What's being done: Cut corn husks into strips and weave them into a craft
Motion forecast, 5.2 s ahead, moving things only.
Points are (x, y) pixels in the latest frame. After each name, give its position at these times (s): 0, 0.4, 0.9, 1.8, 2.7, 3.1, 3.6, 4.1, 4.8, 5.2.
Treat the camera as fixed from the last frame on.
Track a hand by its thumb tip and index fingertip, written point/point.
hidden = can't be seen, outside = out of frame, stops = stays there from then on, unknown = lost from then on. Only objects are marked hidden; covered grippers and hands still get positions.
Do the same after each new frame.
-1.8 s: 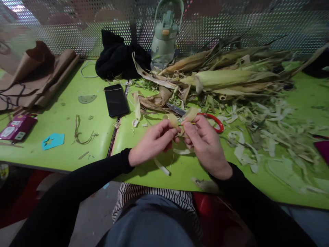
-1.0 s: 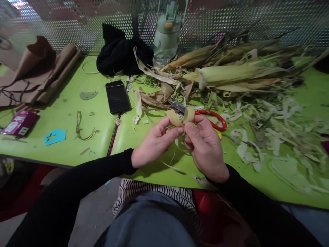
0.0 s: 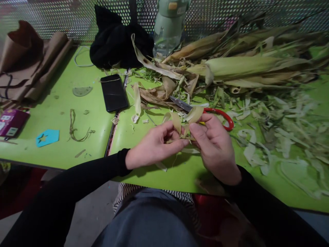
knotted pale corn husk strips: (185, 132) (183, 132) (177, 122) (182, 133) (191, 144) (191, 145) (182, 132) (177, 121) (178, 117) (179, 124)
left hand: (198, 141)/(182, 136) (189, 139)/(184, 135) (185, 120)/(182, 118) (188, 143)/(187, 137) (194, 158)/(188, 159) (195, 161)/(191, 163) (191, 135)/(183, 134) (179, 121)/(178, 123) (186, 121)/(180, 118) (179, 129)/(179, 126)
right hand: (188, 124)/(189, 122) (188, 130)/(186, 128) (178, 136)/(182, 141) (196, 129)/(190, 132) (184, 124)/(186, 130) (183, 125)/(184, 130) (189, 122)/(191, 114) (183, 128)/(187, 130) (170, 138)/(167, 139) (186, 125)/(183, 125)

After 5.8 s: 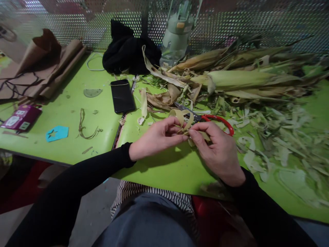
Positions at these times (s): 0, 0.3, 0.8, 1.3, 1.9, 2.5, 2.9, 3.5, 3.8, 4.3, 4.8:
knotted pale corn husk strips: (185, 128) (185, 130) (186, 137) (183, 128) (184, 136) (187, 135) (187, 134) (180, 137) (185, 144) (184, 145) (189, 145)
left hand: (191, 139)/(186, 129) (191, 139)/(184, 132) (189, 148)/(186, 145) (182, 127)/(180, 125) (194, 142)/(183, 139) (186, 141)/(185, 141) (189, 142)/(185, 142) (183, 146)/(178, 147) (190, 145)/(183, 148) (199, 149)/(185, 156) (195, 144)/(187, 156)
right hand: (189, 130)/(189, 132) (189, 127)/(189, 128) (188, 130)/(189, 128) (193, 130)/(191, 127) (190, 135)/(185, 135) (187, 133)/(190, 134) (186, 134)/(188, 134) (185, 145)/(183, 143) (195, 149)/(186, 139) (185, 134)/(183, 134) (211, 127)/(200, 130)

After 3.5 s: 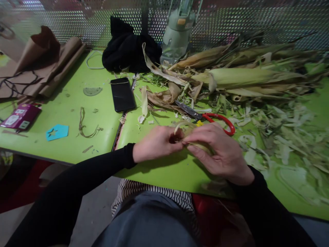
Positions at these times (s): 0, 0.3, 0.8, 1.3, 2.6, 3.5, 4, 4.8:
knotted pale corn husk strips: (181, 135) (186, 142) (185, 144) (190, 143) (187, 145) (187, 144) (188, 130) (184, 122)
left hand: (184, 145)/(179, 146) (191, 143)/(184, 147) (200, 148)/(186, 154) (196, 143)/(188, 155) (188, 151)/(196, 152) (189, 147)/(193, 151) (188, 132)/(191, 135) (190, 129)/(190, 117)
right hand: (187, 143)/(184, 141) (196, 147)/(187, 137) (186, 132)/(184, 132) (213, 125)/(202, 128) (190, 142)/(184, 142) (191, 141)/(191, 144) (191, 138)/(194, 137) (183, 133)/(185, 137)

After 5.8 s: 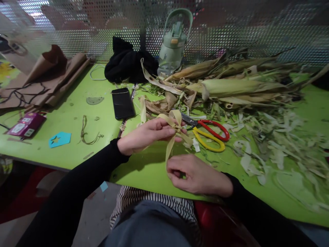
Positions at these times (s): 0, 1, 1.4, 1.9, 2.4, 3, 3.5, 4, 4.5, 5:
knotted pale corn husk strips: (176, 128) (187, 144) (190, 149) (191, 143) (179, 139) (182, 140) (183, 137) (186, 145) (191, 150) (182, 140)
left hand: (183, 131)/(183, 132) (196, 153)/(181, 151) (196, 159)/(185, 158) (186, 131)/(189, 143) (178, 128)/(181, 134) (181, 131)/(180, 135) (189, 131)/(180, 135) (196, 155)/(184, 148) (194, 159)/(186, 158) (183, 133)/(182, 143)
right hand: (172, 173)/(177, 180) (187, 136)/(187, 136) (190, 136)/(191, 135) (197, 134)/(198, 133) (188, 137)/(182, 134) (181, 141)/(180, 142) (182, 140)/(181, 140) (188, 135)/(188, 136) (190, 137)/(190, 137) (180, 141)/(184, 135)

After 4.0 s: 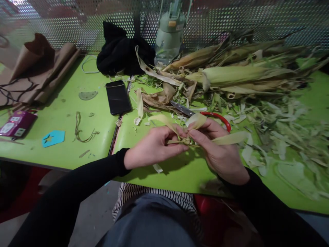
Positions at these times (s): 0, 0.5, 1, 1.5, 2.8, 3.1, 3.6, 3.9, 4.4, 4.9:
knotted pale corn husk strips: (186, 139) (191, 144) (181, 134) (185, 133) (186, 133) (188, 134) (185, 138) (182, 133) (176, 124) (180, 131)
left hand: (197, 150)/(184, 142) (195, 154)/(186, 153) (182, 126)/(181, 137) (184, 130)/(182, 130) (183, 133)/(180, 139) (189, 135)/(182, 138) (186, 144)/(180, 143) (179, 138)/(175, 141) (179, 132)/(176, 130) (181, 138)/(175, 143)
right hand: (188, 129)/(188, 129) (190, 130)/(190, 131) (180, 135)/(184, 129) (178, 136)/(178, 132) (188, 128)/(188, 128) (190, 130)/(189, 129) (193, 123)/(189, 126) (204, 122)/(194, 126) (191, 136)/(193, 143) (182, 136)/(183, 141)

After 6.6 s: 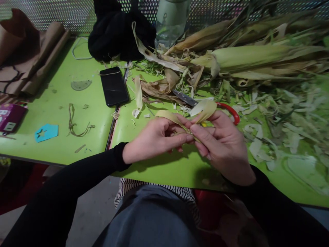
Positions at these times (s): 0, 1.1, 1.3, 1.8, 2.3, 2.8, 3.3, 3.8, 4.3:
knotted pale corn husk strips: (190, 130) (195, 137) (196, 131) (190, 125) (188, 125) (181, 118) (172, 110) (186, 124) (187, 122)
left hand: (209, 139)/(192, 135) (200, 147)/(193, 150) (200, 140)/(193, 139) (202, 134)/(181, 131) (192, 129)/(185, 132) (184, 117)/(180, 119) (174, 104)/(178, 105) (184, 130)/(186, 132) (193, 130)/(187, 126)
right hand: (190, 124)/(194, 122) (191, 124)/(192, 125) (198, 121)/(194, 122) (189, 128)/(192, 130) (190, 127)/(192, 124) (186, 126)/(193, 120) (169, 143)/(164, 139) (199, 120)/(189, 116) (196, 116)/(190, 118)

